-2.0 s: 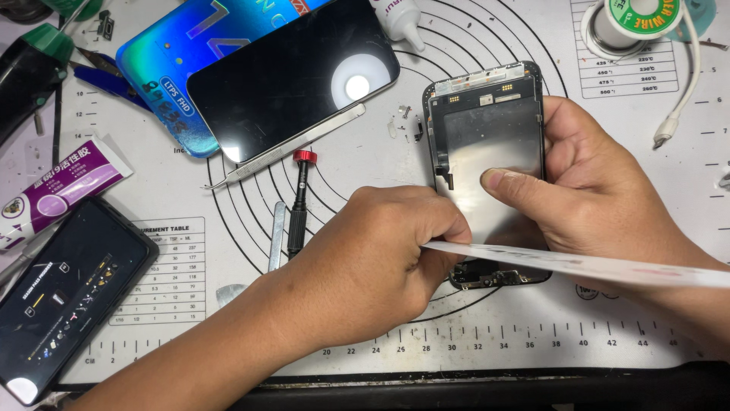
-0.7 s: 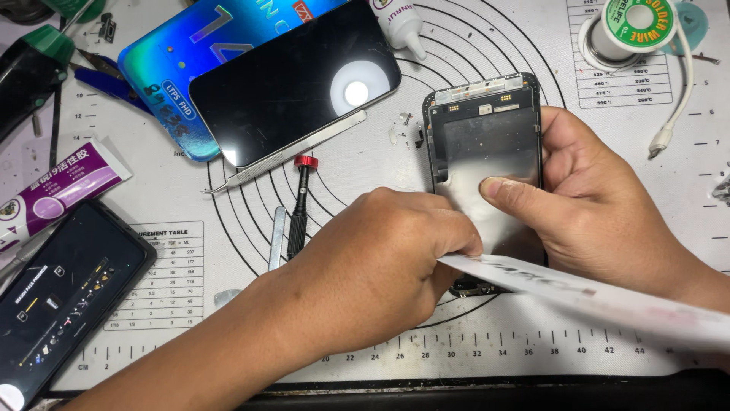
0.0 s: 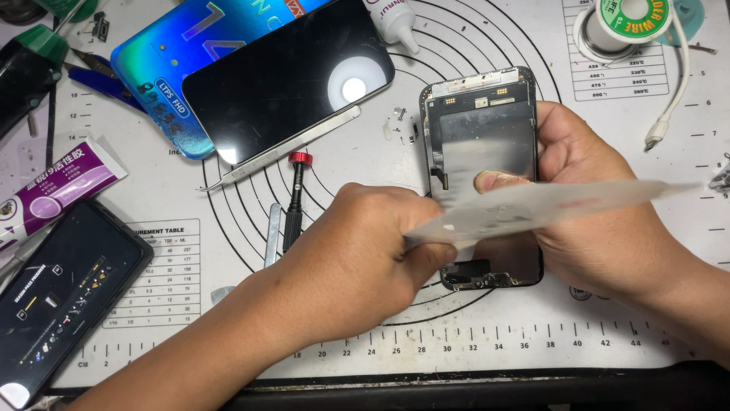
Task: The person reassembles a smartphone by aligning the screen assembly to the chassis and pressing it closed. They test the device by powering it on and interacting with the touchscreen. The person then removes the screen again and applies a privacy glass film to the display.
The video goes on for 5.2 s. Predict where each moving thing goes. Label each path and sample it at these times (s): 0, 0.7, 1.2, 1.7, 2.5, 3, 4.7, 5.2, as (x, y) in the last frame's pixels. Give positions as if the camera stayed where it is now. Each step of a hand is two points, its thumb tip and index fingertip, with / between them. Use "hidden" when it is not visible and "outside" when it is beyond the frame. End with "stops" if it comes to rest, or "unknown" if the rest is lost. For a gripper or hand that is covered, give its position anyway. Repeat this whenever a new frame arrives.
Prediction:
phone screen assembly with metal backing: (482, 177) (483, 179) (482, 177) (483, 178) (504, 195) (493, 183) (487, 176) (499, 179)
white privacy glass film sheet: (547, 205) (525, 166) (562, 202) (541, 181) (483, 127) (479, 130) (458, 137) (472, 130)
red plastic bottle: hidden hidden hidden hidden hidden outside outside (362, 308)
left hand: (456, 260)/(457, 254) (451, 253)/(451, 248) (471, 255)/(467, 254) (455, 255)/(456, 249) (458, 248)/(461, 180) (444, 238)/(460, 202) (117, 297)/(39, 239) (429, 292)/(438, 246)
right hand: (489, 183)/(488, 130) (496, 179)/(479, 161) (488, 184)/(489, 128) (497, 177)/(505, 154) (501, 167)/(473, 135) (522, 139)/(471, 119) (476, 160)/(467, 108) (485, 152)/(471, 106)

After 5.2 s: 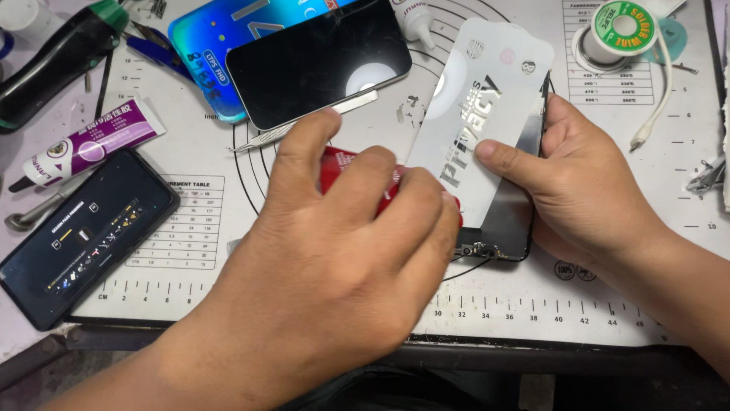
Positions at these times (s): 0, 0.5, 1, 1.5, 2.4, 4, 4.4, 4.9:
phone screen assembly with metal backing: (497, 169) (496, 168) (496, 168) (494, 167) (493, 164) (493, 165) (480, 173) (475, 165)
white privacy glass film sheet: (476, 123) (474, 123) (474, 123) (475, 121) (475, 121) (467, 129) (460, 133) (489, 125)
red plastic bottle: (376, 188) (377, 185) (383, 180) (409, 177) (403, 160) outside outside hidden
left hand: (426, 239)/(437, 200) (435, 249)/(433, 223) (443, 246)/(435, 228) (439, 252)/(418, 241) (431, 239)/(427, 229) (167, 236)/(22, 154) (430, 215)/(413, 161) (436, 228)/(419, 228)
right hand: (486, 141)/(477, 103) (484, 142)/(477, 105) (484, 143)/(477, 106) (483, 143)/(478, 103) (483, 140)/(479, 101) (481, 143)/(474, 108) (478, 167)/(469, 112) (488, 173)/(467, 140)

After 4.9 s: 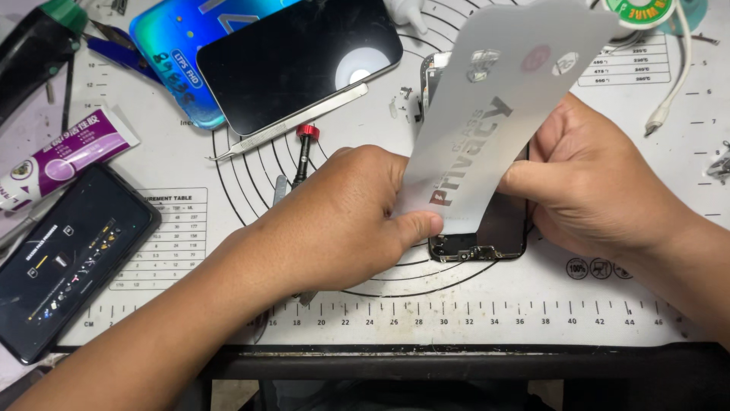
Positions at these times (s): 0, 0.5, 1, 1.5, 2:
white privacy glass film sheet: (490, 114) (538, 146) (541, 138) (524, 131) (501, 127)
left hand: (438, 230)/(419, 229) (449, 226)/(453, 223) (447, 232)/(443, 233) (438, 235)/(427, 233) (428, 238)/(411, 246)
right hand: (491, 166)/(467, 131) (506, 158)/(486, 139) (511, 153)/(489, 127) (501, 159)/(476, 131) (491, 158)/(466, 142)

